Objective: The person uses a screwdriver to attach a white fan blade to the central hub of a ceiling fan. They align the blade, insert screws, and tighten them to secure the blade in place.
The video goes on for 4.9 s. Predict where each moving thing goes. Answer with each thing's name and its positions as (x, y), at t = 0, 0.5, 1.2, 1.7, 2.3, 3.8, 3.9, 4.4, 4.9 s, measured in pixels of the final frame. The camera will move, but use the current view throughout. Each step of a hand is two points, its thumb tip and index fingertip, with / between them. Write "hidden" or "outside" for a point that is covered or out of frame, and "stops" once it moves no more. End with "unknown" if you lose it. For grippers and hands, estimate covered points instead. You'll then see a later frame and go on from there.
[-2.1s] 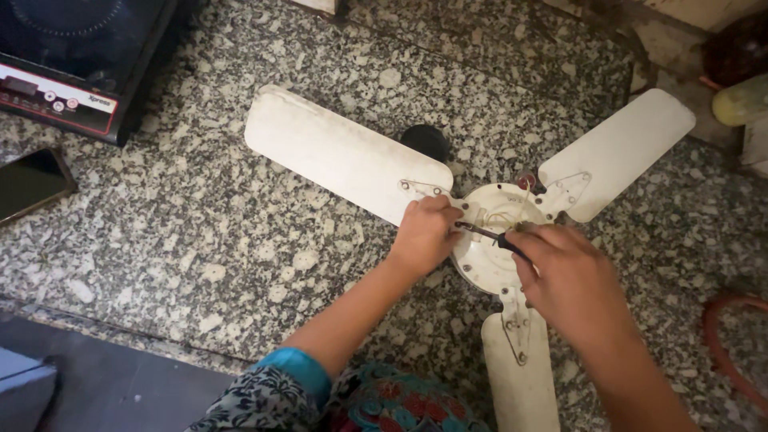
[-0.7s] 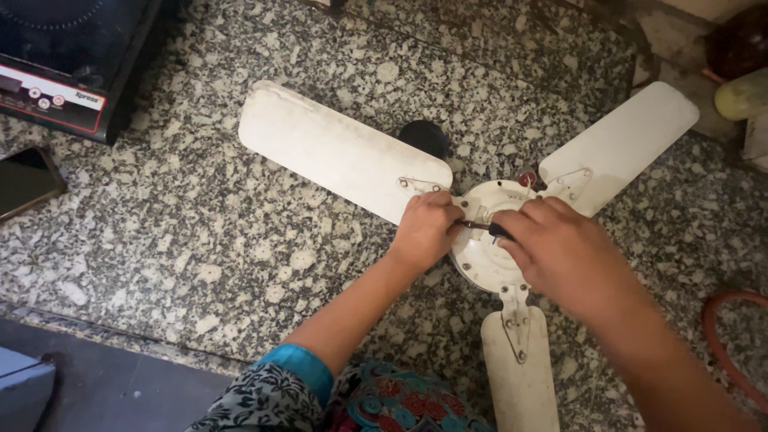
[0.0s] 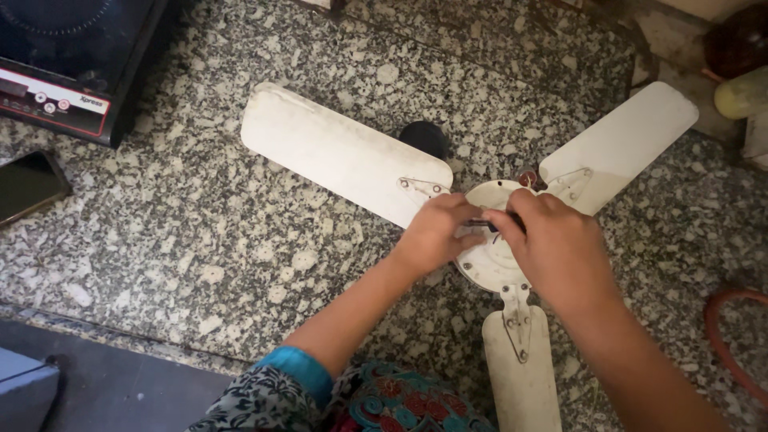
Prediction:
black-handled screwdriver: (494, 223) (497, 222) (500, 212) (500, 229) (534, 219) (490, 225) stops
white three-blade ceiling fan: (502, 234) (507, 237) (510, 244) (512, 243) (517, 233) (523, 221) stops
left hand: (478, 239)/(479, 217) (474, 230)/(485, 214) (489, 226)/(496, 206) (468, 220)/(468, 205) (453, 223)/(458, 221) (385, 205)/(378, 226) (385, 205)/(377, 227) (385, 211)/(380, 237) (386, 208)/(376, 235)
right hand: (488, 214)/(518, 215) (503, 239)/(527, 225) (495, 232)/(516, 213) (503, 238)/(513, 223) (542, 231)/(551, 223) (484, 237)/(501, 222) stops

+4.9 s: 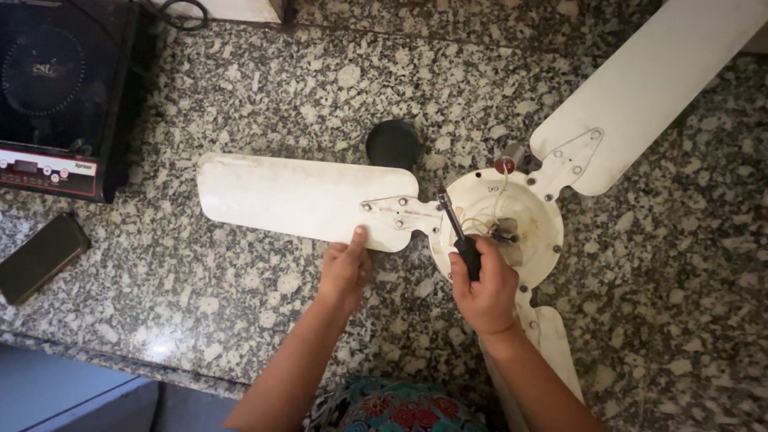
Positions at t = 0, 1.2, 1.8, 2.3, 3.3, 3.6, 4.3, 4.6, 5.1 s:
black-handled screwdriver: (461, 238) (461, 242) (463, 231) (488, 232) (505, 234) (503, 232) (506, 238) (504, 264) (470, 244)
left hand: (360, 228)/(353, 257) (359, 223)/(349, 251) (379, 290)/(387, 285) (436, 221)/(432, 218) (436, 216)/(438, 206) (436, 218)/(439, 208) (430, 209)/(437, 201) (409, 245)/(411, 249) (346, 231)/(356, 226)
right hand: (452, 253)/(470, 238) (452, 256)/(466, 243) (457, 250)/(475, 235) (478, 255)/(485, 241) (494, 254)/(498, 245) (492, 251)/(497, 239) (496, 259)/(506, 239) (515, 284)/(518, 259) (501, 265)/(477, 246)

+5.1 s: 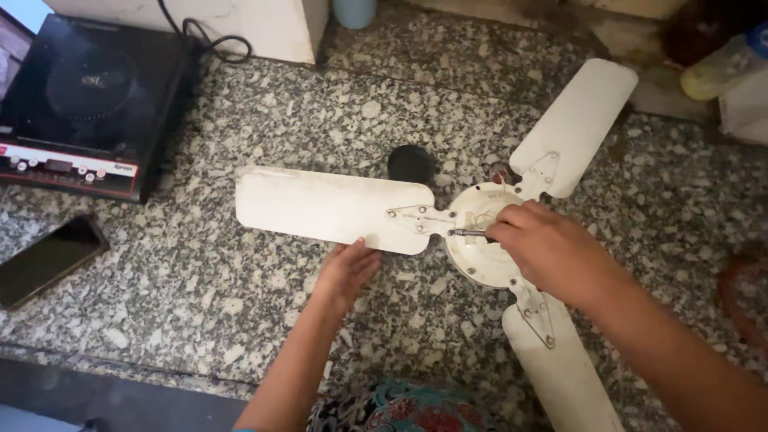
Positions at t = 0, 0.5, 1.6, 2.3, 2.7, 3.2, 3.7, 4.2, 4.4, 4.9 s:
black-handled screwdriver: (487, 233) (481, 234) (467, 224) (466, 209) (466, 207) (469, 199) (467, 202) (468, 205) (470, 198) (472, 209)
left hand: (359, 241)/(365, 239) (362, 233)/(364, 228) (463, 248)/(458, 218) (466, 225)/(471, 202) (467, 227)/(470, 200) (466, 225)/(466, 200) (469, 222)/(474, 203) (466, 222)/(470, 197) (465, 226)/(462, 204) (468, 223)/(472, 203)
right hand: (514, 248)/(493, 235) (505, 245)/(487, 234) (461, 213)/(491, 209) (461, 222)/(460, 193) (458, 222)/(462, 193) (459, 215)/(484, 196) (459, 218)/(477, 198) (465, 223)/(461, 191) (460, 214)/(490, 199) (470, 223)/(472, 190)

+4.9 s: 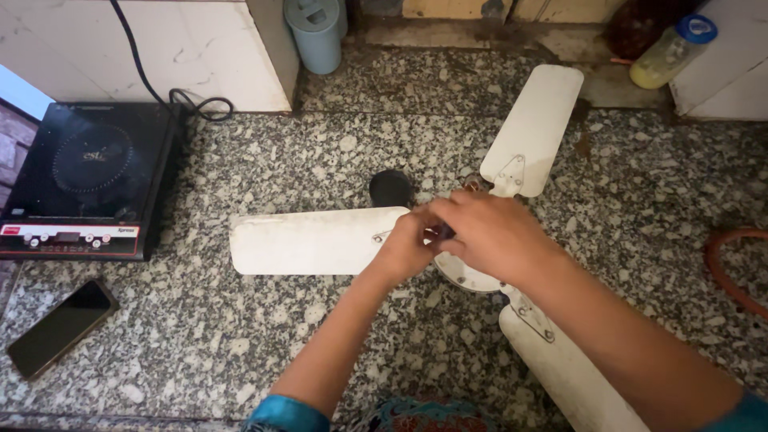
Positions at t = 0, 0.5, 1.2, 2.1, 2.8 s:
black-handled screwdriver: (444, 230) (450, 242) (456, 254) (445, 247) (448, 249)
left hand: (448, 243)/(448, 224) (444, 253)/(436, 247) (367, 260)/(369, 253) stops
right hand: (444, 243)/(441, 213) (460, 243)/(452, 234) (466, 264)/(473, 266) (462, 255)/(458, 255) (457, 256)/(453, 254)

